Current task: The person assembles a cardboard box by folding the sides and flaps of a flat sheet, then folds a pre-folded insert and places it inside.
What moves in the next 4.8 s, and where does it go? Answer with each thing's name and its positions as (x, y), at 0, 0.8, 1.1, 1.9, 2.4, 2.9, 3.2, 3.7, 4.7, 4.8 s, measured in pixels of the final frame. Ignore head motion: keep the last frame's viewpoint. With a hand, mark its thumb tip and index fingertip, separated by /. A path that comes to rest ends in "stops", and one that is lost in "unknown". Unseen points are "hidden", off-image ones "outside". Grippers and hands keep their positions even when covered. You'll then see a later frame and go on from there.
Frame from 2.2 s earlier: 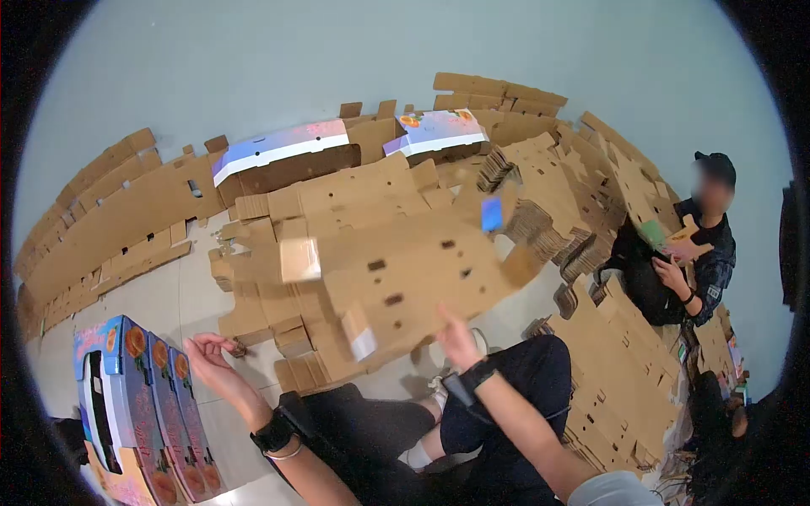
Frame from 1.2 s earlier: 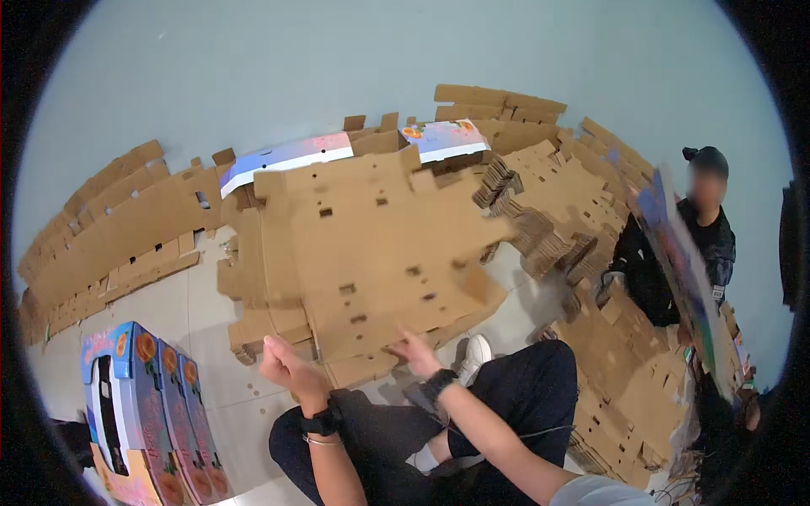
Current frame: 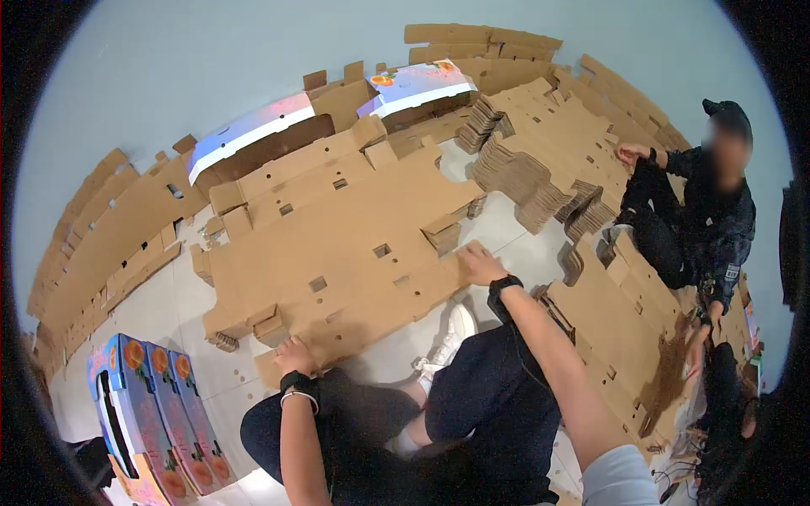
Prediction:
flattened brown die-cut carton sheet: (348, 259) (352, 253) (348, 253) (285, 264) stops
blue peach-print cardboard box: (127, 417) (127, 417) (127, 417) (127, 417) (114, 382) (319, 244) (356, 268) (380, 280) stops
left hand: (314, 356)/(295, 340) (309, 367)/(290, 342) (305, 351)/(292, 340) (122, 373)/(108, 371) (123, 404)/(122, 411) (373, 314)/(341, 270) (324, 321)/(308, 297) (330, 308)/(319, 310) (341, 313)/(342, 301) (340, 314)/(342, 303)
right hand: (458, 271)/(455, 256) (461, 233)/(459, 212) (453, 261)/(449, 243) (413, 457)/(399, 435) (392, 484)/(382, 470) (402, 291)/(408, 242) (420, 300)/(414, 289) (442, 275)/(439, 291) (450, 215)/(449, 201) (447, 212)/(443, 193)

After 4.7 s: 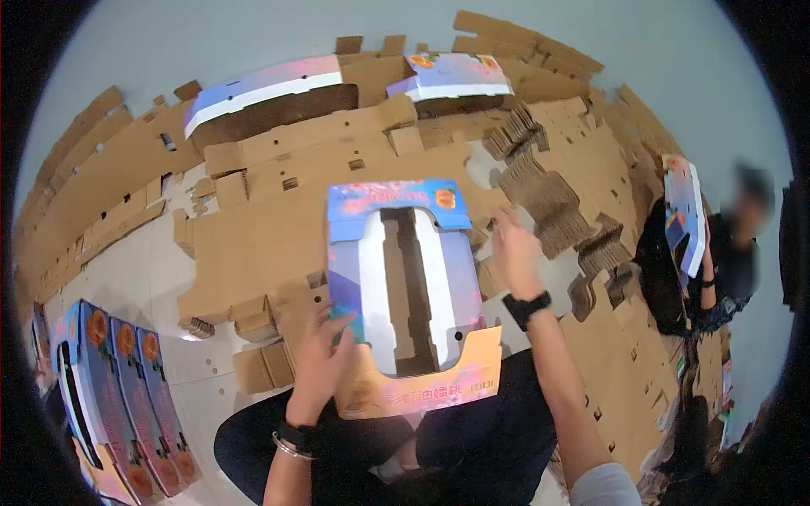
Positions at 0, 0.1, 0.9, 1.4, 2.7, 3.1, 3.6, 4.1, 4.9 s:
blue peach-print cardboard box: (405, 297) (405, 297) (398, 300) (426, 295) (421, 225) (399, 128) (341, 245) (350, 250) (350, 250)
left hand: (349, 332)/(351, 316) (348, 332)/(350, 318) (345, 339)/(347, 345) (336, 349)/(348, 342) (220, 330)/(223, 325) (164, 400)/(144, 382) (181, 372)/(156, 359) (319, 379)/(301, 358) (99, 393)/(80, 376)
right hand: (490, 231)/(492, 214) (492, 229)/(491, 206) (324, 213)/(327, 206) (498, 291)/(498, 284) (546, 238)/(534, 235) (660, 157)/(610, 115) (356, 348)/(354, 345) (423, 314)/(418, 307) (431, 372)/(430, 344)

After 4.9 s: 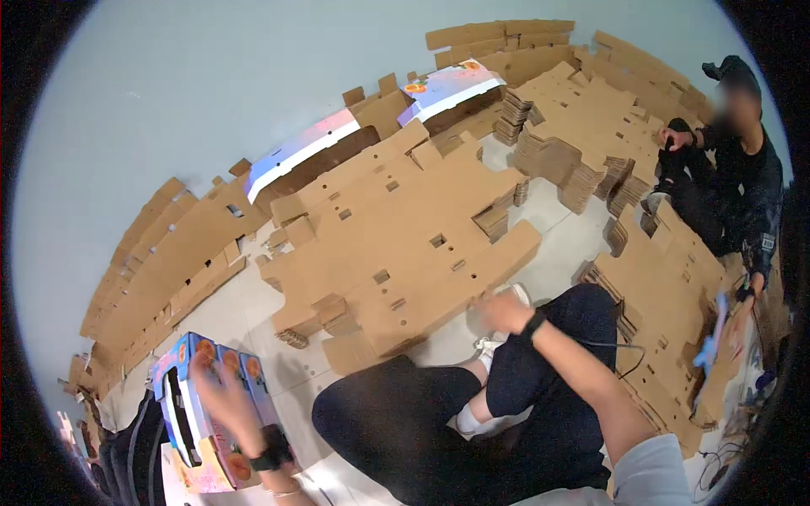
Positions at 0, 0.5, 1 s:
blue peach-print cardboard box: (192, 411) (196, 396) (347, 166)
left hand: (219, 365)/(203, 356) (201, 408)/(208, 420) (373, 289)/(364, 293)
right hand: (482, 325)/(477, 303) (469, 450)/(454, 434) (454, 327)/(439, 293)

